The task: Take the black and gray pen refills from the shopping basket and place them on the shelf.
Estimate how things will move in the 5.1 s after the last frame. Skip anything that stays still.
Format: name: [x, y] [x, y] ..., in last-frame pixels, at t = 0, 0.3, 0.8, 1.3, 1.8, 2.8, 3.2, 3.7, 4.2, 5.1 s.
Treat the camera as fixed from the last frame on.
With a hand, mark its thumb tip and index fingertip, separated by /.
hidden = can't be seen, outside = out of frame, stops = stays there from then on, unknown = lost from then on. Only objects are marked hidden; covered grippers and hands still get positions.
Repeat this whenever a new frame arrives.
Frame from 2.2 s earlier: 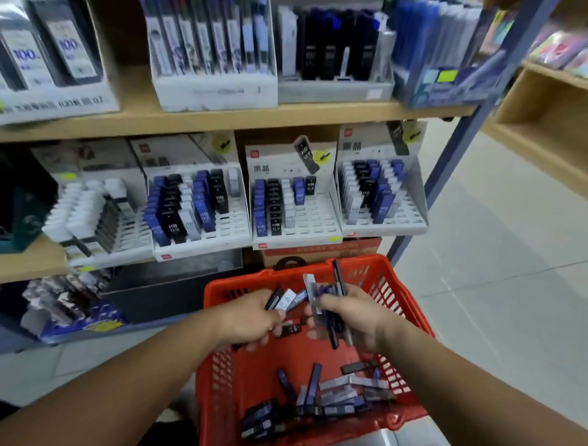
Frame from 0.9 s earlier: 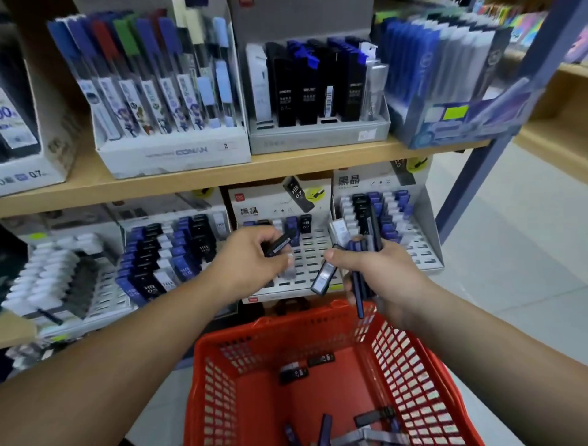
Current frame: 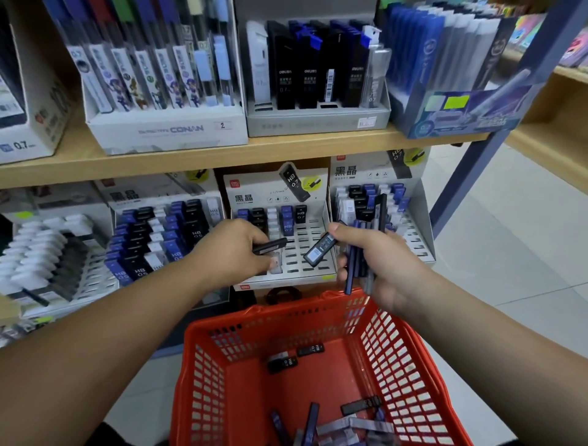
short black refill case: [269, 246] [296, 241] [265, 205] [298, 198] [309, 204] [272, 211] [256, 204] [331, 182] [331, 200] [330, 235]
short black refill case: [320, 249] [315, 244] [300, 229] [303, 217] [305, 219] hidden hidden hidden hidden hidden
long black refill case: hidden hidden hidden hidden hidden [324, 222] [300, 214] [374, 197] [372, 223] hidden
gray refill case: hidden hidden [325, 230] [355, 222] [355, 220] [350, 204] [361, 210] [443, 217] [433, 219] [359, 212]
long blue refill case: [351, 262] [341, 262] [346, 274] [372, 268] [372, 267] [362, 253] [369, 256] [438, 262] [434, 266] [367, 256]
long black refill case: [381, 216] [373, 218] [359, 222] [391, 215] [391, 212] [387, 203] [390, 207] [468, 223] [458, 228] [386, 219]
gray refill case: hidden hidden hidden hidden hidden hidden hidden [460, 281] [455, 285] [395, 286]
left hand: [279, 264]/[273, 262] [312, 263]/[318, 246] [281, 215]/[285, 216] [301, 206]/[300, 205] [304, 209]/[298, 213] [297, 206]/[295, 228] [283, 197]/[283, 208] [355, 174]/[358, 175] [365, 211]/[368, 199] [329, 203]/[349, 190]
right hand: [326, 229]/[328, 233] [321, 224]/[321, 230] [316, 239]/[320, 247] [349, 241]/[347, 238] [352, 240]/[350, 234] [338, 213]/[344, 220] [344, 215]/[350, 227] [431, 218]/[421, 225] [427, 222]/[413, 233] [337, 249]/[343, 244]

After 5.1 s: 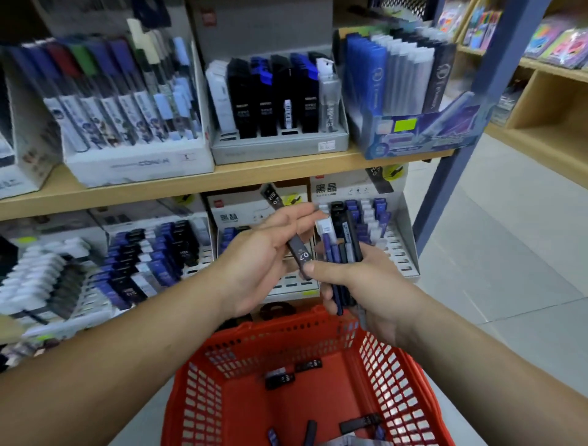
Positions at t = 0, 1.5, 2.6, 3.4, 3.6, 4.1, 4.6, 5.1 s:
short black refill case: [300, 254] [285, 237] hidden hidden hidden [286, 238] stops
gray refill case: [325, 231] [316, 238] [305, 252] [359, 225] [383, 231] [376, 255] stops
long blue refill case: [334, 274] [322, 258] hidden [408, 253] [421, 259] [435, 252] [434, 246] [374, 248]
long black refill case: [351, 237] [343, 242] [347, 240] [430, 246] [440, 249] [457, 253] [468, 246] [423, 251]
gray refill case: [360, 303] [347, 285] [353, 284] [434, 299] [445, 303] [460, 305] [474, 296] [439, 308]
short blue refill case: hidden hidden hidden hidden hidden hidden [444, 248] [401, 257]
left hand: [297, 223]/[317, 209] [278, 232]/[283, 228] [279, 229]/[283, 236] [346, 208]/[349, 200] [376, 213]/[383, 208] [383, 241]/[384, 238] [385, 239]/[392, 231] [370, 231]/[364, 220]
right hand: [303, 268]/[312, 262] [310, 256]/[301, 253] [315, 253]/[305, 260] [398, 260]/[394, 262] [408, 267]/[403, 272] [423, 265]/[412, 267] [432, 256]/[411, 262] [392, 266]/[378, 275]

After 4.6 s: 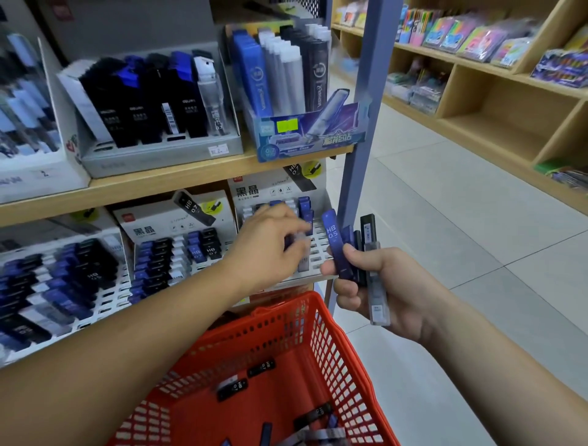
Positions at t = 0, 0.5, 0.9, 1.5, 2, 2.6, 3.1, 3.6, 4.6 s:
long blue refill case: [336, 243] [283, 251] [155, 279] [35, 290] [46, 311] [56, 313] [65, 315] stops
long black refill case: [369, 239] [330, 248] [216, 264] [111, 289] [105, 280] [75, 307] [72, 293] [71, 326] [264, 249]
gray refill case: [377, 287] [347, 303] [252, 321] [152, 329] [140, 326] [127, 342] [157, 313] [143, 306] [335, 294]
short blue refill case: [349, 244] [312, 256] [214, 272] [110, 297] [102, 299] [76, 323] [130, 278] [117, 274] [309, 262]
left hand: [303, 238]/[311, 229] [280, 233]/[275, 223] [136, 263]/[134, 256] [21, 271]/[11, 263] [32, 308]/[25, 306] [65, 278]/[79, 291] [50, 291]/[60, 277] [86, 328]/[93, 280] [259, 239]/[260, 233]
right hand: [339, 252]/[320, 260] [302, 267]/[292, 277] [189, 286]/[219, 296] [96, 317]/[103, 313] [81, 300]/[95, 303] [64, 341]/[74, 345] [113, 299]/[126, 305] [84, 286]/[109, 298] [303, 276]/[301, 281]

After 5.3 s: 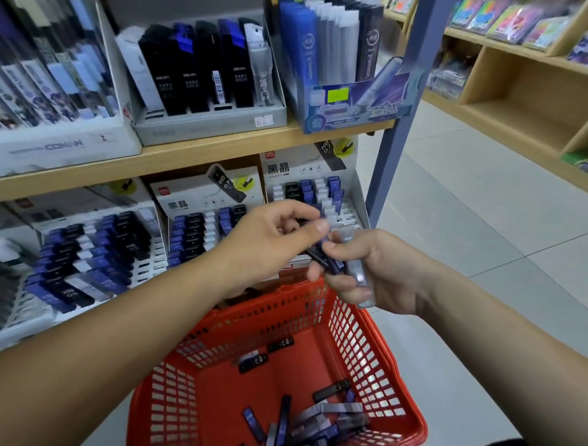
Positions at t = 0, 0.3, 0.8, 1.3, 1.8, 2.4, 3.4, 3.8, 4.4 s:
gray refill case: [357, 271] [336, 264] [298, 246] [288, 256] [363, 212] [373, 215] [349, 231] stops
short blue refill case: [329, 255] [274, 244] [273, 300] [278, 285] [311, 244] [322, 238] [293, 235] [240, 235] [179, 233]
short black refill case: [319, 257] [273, 259] [265, 309] [275, 295] [311, 253] [321, 246] [295, 246] [239, 251] [209, 239]
left hand: [324, 220]/[325, 221] [276, 224]/[271, 234] [280, 271]/[289, 258] [282, 252]/[279, 266] [308, 218]/[305, 234] [318, 214]/[316, 227] [283, 216]/[289, 226] [227, 217]/[236, 225] [167, 206]/[175, 223]
right hand: [320, 250]/[310, 255] [316, 224]/[290, 252] [306, 207]/[294, 218] [283, 272]/[275, 263] [360, 202]/[365, 200] [380, 207]/[381, 208] [365, 221]/[363, 209] [258, 258]/[258, 246] [226, 228]/[228, 243]

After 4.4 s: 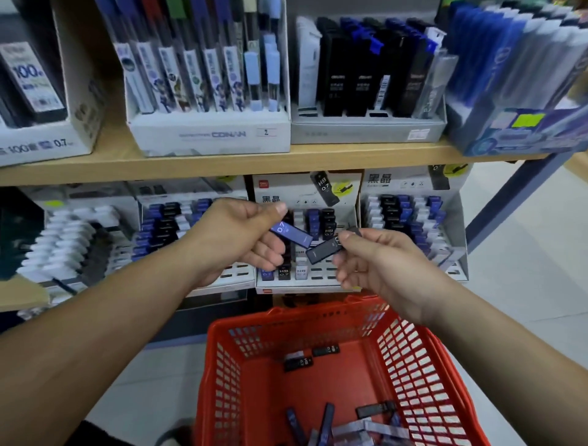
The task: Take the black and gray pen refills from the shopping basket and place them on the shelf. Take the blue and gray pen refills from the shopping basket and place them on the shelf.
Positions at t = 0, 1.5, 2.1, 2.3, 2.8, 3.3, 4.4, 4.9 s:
short blue refill case: [291, 234] [316, 232] [315, 230] [315, 230] [313, 233] [314, 236] hidden hidden
short black refill case: [328, 247] [330, 234] [330, 231] [330, 231] [329, 234] [329, 244] hidden hidden
bunch of blue, gray and black refill cases: [369, 428] [369, 428] [369, 428] [369, 428] [369, 428] [369, 428] [355, 433] [349, 419]
left hand: [284, 205]/[283, 221] [311, 234]/[318, 233] [314, 231]/[319, 229] [314, 231]/[320, 229] [311, 230]/[318, 229] [309, 265]/[317, 257] outside/[291, 437] outside/[279, 430]
right hand: [339, 237]/[339, 253] [346, 229]/[334, 226] [346, 228]/[330, 219] [350, 227]/[335, 218] [347, 234]/[331, 225] [353, 300]/[365, 306] outside/[365, 387] [351, 438]/[363, 388]

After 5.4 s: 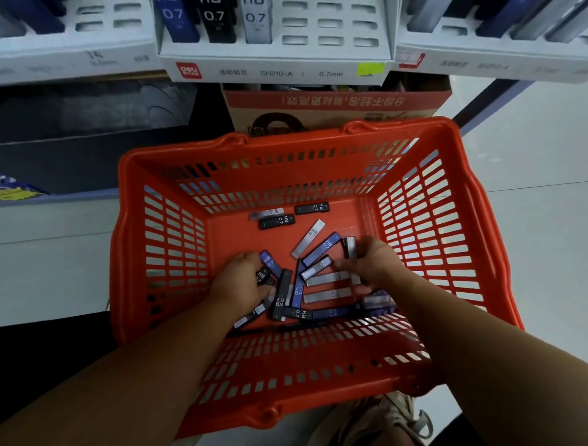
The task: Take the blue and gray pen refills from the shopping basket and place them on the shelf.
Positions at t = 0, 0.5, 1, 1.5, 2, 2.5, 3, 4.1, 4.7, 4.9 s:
bunch of black and gray refill cases: [261, 296] [266, 283] [267, 271] [273, 271] [274, 259] [279, 255] [267, 262] [273, 248] [278, 237] [285, 233]
bunch of blue, gray and black refill cases: [334, 270] [329, 258] [321, 257] [323, 259] [321, 251] [317, 243] [314, 239] [306, 234] [307, 231] [317, 235]
left hand: [271, 287]/[259, 269] [274, 323]/[260, 250] [286, 318]/[256, 242] [296, 297]/[249, 239] [290, 281]/[248, 234] [282, 277]/[262, 249] [276, 279]/[262, 264] [294, 256]/[264, 245] [293, 248]/[283, 240] [294, 247]/[289, 238]
right hand: [331, 267]/[348, 254] [329, 272]/[347, 246] [325, 322]/[336, 228] [332, 257]/[357, 238] [313, 280]/[355, 220] [309, 226]/[362, 231] [309, 240]/[352, 236] [294, 243]/[313, 240] [297, 237]/[298, 236] [303, 235]/[302, 236]

